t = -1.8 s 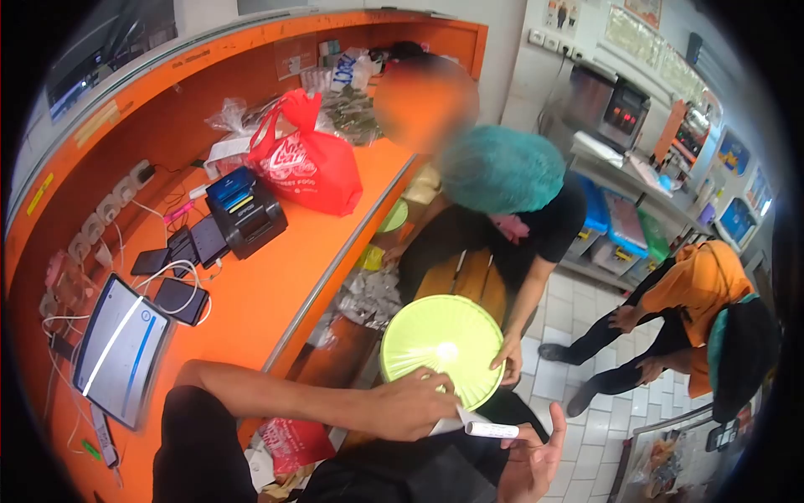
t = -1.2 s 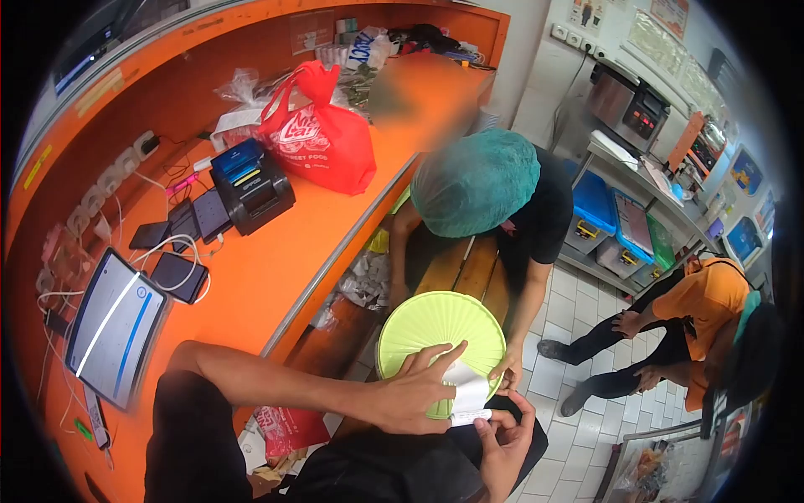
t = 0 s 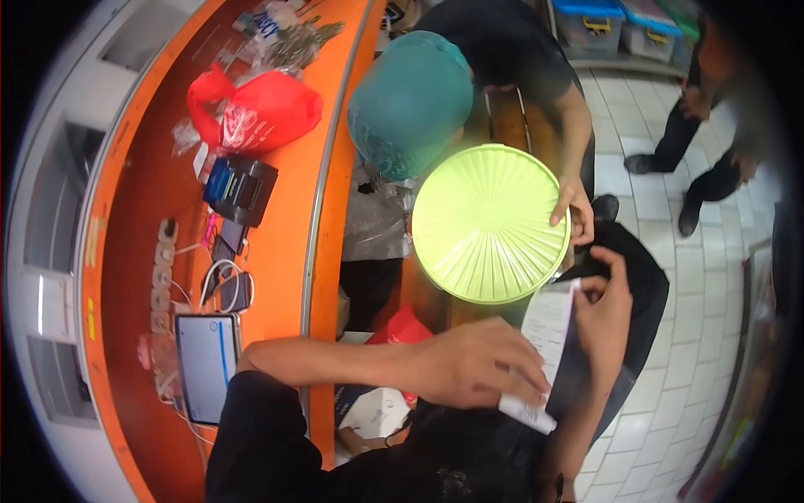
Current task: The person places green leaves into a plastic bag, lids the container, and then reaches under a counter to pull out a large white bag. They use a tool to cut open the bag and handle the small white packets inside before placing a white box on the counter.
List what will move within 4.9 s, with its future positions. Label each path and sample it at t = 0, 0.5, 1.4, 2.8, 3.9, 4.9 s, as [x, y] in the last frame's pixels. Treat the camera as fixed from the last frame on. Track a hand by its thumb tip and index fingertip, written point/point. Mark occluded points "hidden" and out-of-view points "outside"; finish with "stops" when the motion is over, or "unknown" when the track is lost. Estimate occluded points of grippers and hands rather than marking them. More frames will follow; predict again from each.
white paper receipt: [543, 352] [560, 312] [544, 338] [504, 294] [463, 292] [501, 258]
left hand: [507, 400]/[529, 400] [524, 351]/[553, 342] [522, 364]/[560, 359] [504, 312]/[508, 294] [485, 328]/[489, 305] [488, 305]/[503, 283]
right hand: [579, 292]/[596, 254] [625, 360]/[656, 266] [572, 307]/[622, 242] [502, 353]/[575, 251] [450, 367]/[495, 279] [518, 280]/[561, 232]

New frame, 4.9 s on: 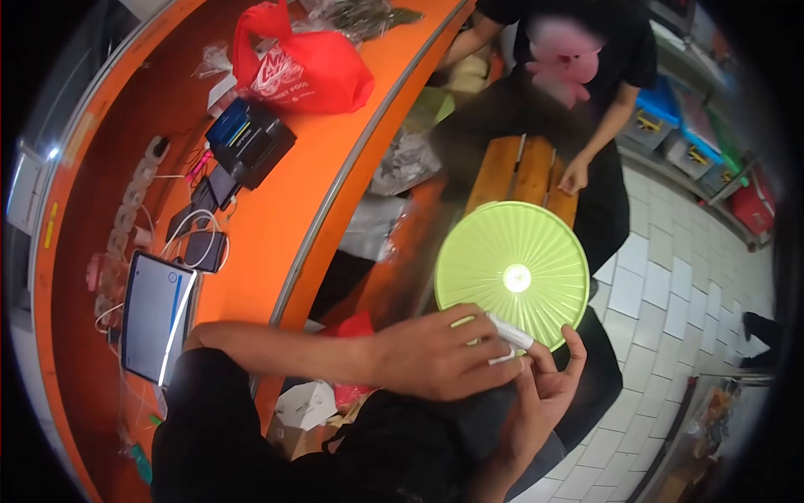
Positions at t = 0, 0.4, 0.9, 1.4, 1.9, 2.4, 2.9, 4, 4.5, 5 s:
white paper receipt: [506, 334] [495, 305] [500, 250] [491, 252] [507, 264] [506, 330] [578, 295] [560, 297] [555, 300] [548, 309]
left hand: [479, 372]/[504, 361] [398, 313]/[389, 303] [365, 231]/[363, 241] [457, 246]/[450, 245] [474, 242]/[456, 231] [470, 244]/[455, 236] [462, 264]/[447, 247] [460, 261]/[447, 250] [440, 288]/[436, 276] [497, 306]/[501, 290]
right hand: [514, 359]/[564, 327] [503, 318]/[524, 304] [515, 252]/[515, 250] [503, 255]/[511, 242] [528, 261]/[540, 248] [507, 330]/[531, 312] [575, 301]/[594, 292] [566, 277]/[577, 272] [555, 294]/[555, 277] [548, 302]/[550, 290]

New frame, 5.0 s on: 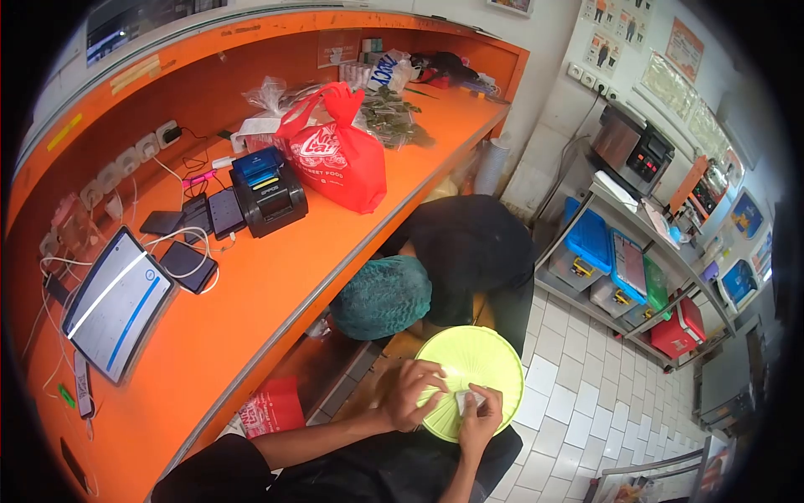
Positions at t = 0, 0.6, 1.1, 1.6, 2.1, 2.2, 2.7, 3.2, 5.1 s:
white paper receipt: [469, 401] [483, 403] [471, 392] [460, 383] [455, 390] [457, 390] [459, 388] [456, 393] hidden
left hand: [436, 391]/[440, 380] [455, 383]/[465, 353] [458, 383]/[470, 361] [462, 392]/[468, 380] [460, 394]/[469, 381] [458, 399]/[470, 382] [461, 386]/[469, 375] [455, 383]/[467, 368] outside
right hand: [470, 396]/[473, 388] [483, 402]/[489, 391] [470, 399]/[466, 383] [466, 399]/[498, 367] [458, 401]/[486, 371] [459, 399]/[486, 372] [462, 397]/[480, 375] [453, 402]/[470, 383] outside

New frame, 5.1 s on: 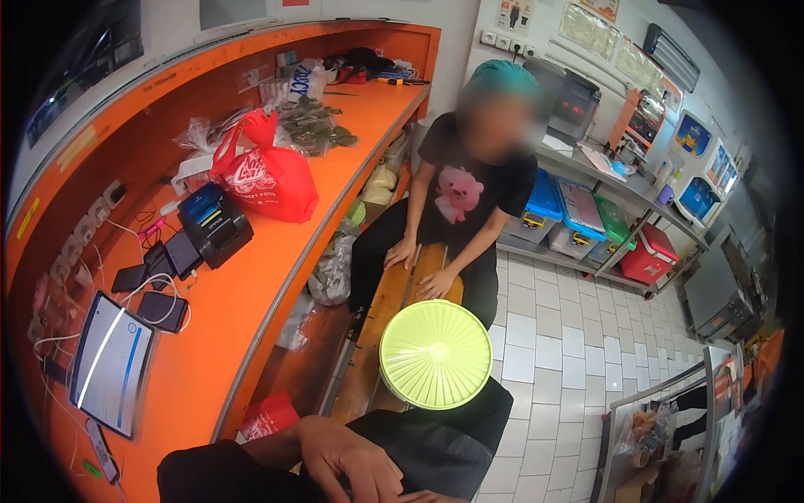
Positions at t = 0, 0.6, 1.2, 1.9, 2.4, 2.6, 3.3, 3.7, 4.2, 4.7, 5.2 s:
white paper receipt: hidden hidden [481, 409] [475, 374] [471, 353] [468, 348] [457, 327] [461, 321] hidden hidden hidden
large clear container with green lid: [435, 355] [435, 355] [435, 355] [435, 355] [435, 355] [435, 355] [427, 341] [437, 325] [465, 315] [498, 297] [508, 306]
wooden slatted bench: [374, 340] [374, 340] [374, 340] [374, 340] [374, 340] [374, 340] [374, 340] [408, 415] [449, 463] [503, 424] [499, 415]
left hand: outside outside [481, 352]/[481, 345] [403, 361]/[417, 339] [411, 360]/[429, 336] [426, 357]/[435, 337] [328, 408]/[319, 420] [338, 419]/[330, 432] [431, 461]/[410, 463] [514, 475]/[471, 465] [494, 460]/[487, 443]
right hand: outside outside [484, 402]/[494, 391] [434, 363]/[463, 329] [434, 381]/[455, 353] [453, 374]/[460, 350] [456, 349]/[448, 331] [458, 346]/[450, 326] [480, 345]/[473, 326] [501, 333]/[499, 311] [497, 333]/[498, 310]

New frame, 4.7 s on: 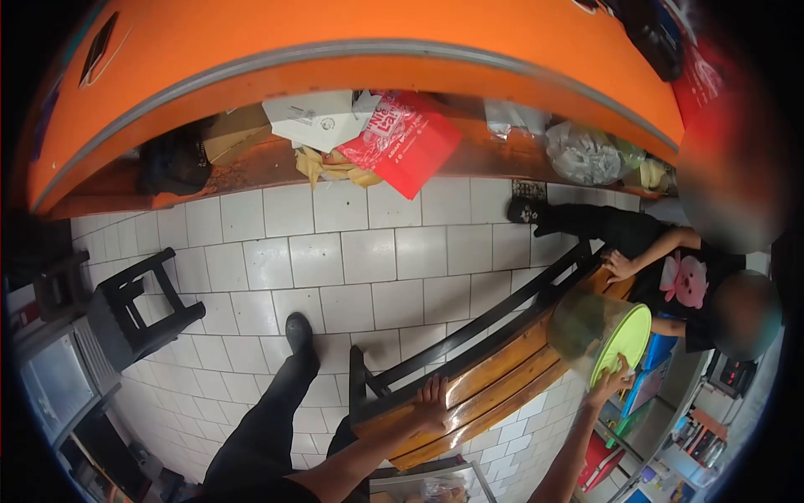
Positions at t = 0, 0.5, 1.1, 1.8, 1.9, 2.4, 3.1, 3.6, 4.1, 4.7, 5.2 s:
large clear container with green lid: [605, 340] [593, 349] [535, 393] [535, 393] hidden hidden hidden hidden hidden hidden hidden
wooden slatted bench: [490, 390] [493, 385] [606, 283] stops
left hand: [442, 426]/[443, 379] [479, 413]/[483, 391] [717, 243]/[715, 264] [577, 130]/[578, 118] [571, 168]/[577, 163] [563, 149]/[575, 139] [496, 61]/[507, 43] [565, 108]/[585, 101] [579, 98]/[601, 93] [584, 86]/[592, 90] [575, 106]/[584, 100]
right hand: [607, 368]/[620, 356] [610, 366]/[623, 357] [620, 333]/[622, 330] [566, 252]/[569, 249] [573, 251]/[578, 245] [584, 245]/[589, 238] [562, 140]/[575, 128] [556, 161]/[575, 152] [558, 149]/[577, 143] [555, 141]/[571, 136] [553, 141]/[571, 136]

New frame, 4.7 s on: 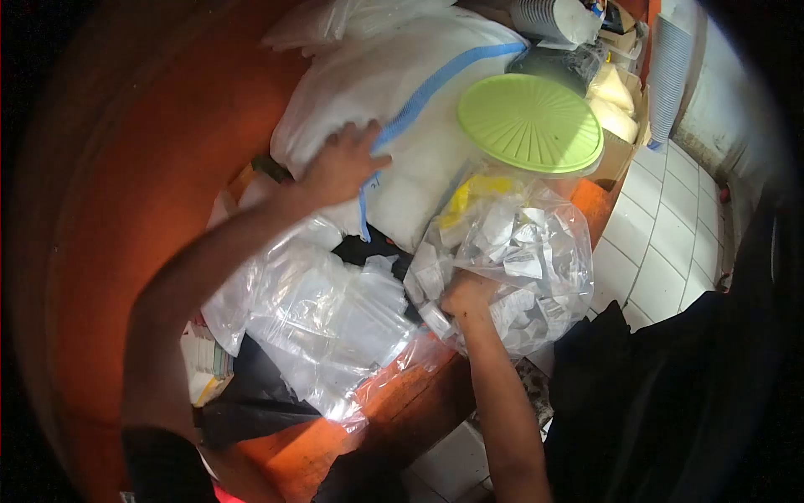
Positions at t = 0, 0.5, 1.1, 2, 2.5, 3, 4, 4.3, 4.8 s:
clear bag of small white packets: [505, 262] [502, 270] [499, 270] [500, 267] [500, 265] [509, 260] [494, 307] [490, 327] [436, 407]
left hand: [358, 173]/[374, 158] [397, 216]/[393, 186] [321, 188]/[343, 181] [344, 219]/[341, 198] [361, 217]/[342, 197] [376, 227]/[352, 208] [311, 295]/[286, 258] [311, 314]/[275, 268] [321, 309]/[280, 269]
right hand: [455, 292]/[468, 247] [448, 302]/[466, 248] [458, 299]/[477, 238] [451, 296]/[478, 239] [439, 293]/[477, 242] [448, 285]/[466, 245] [451, 293]/[461, 248] [437, 291]/[439, 253] [389, 332]/[371, 310]

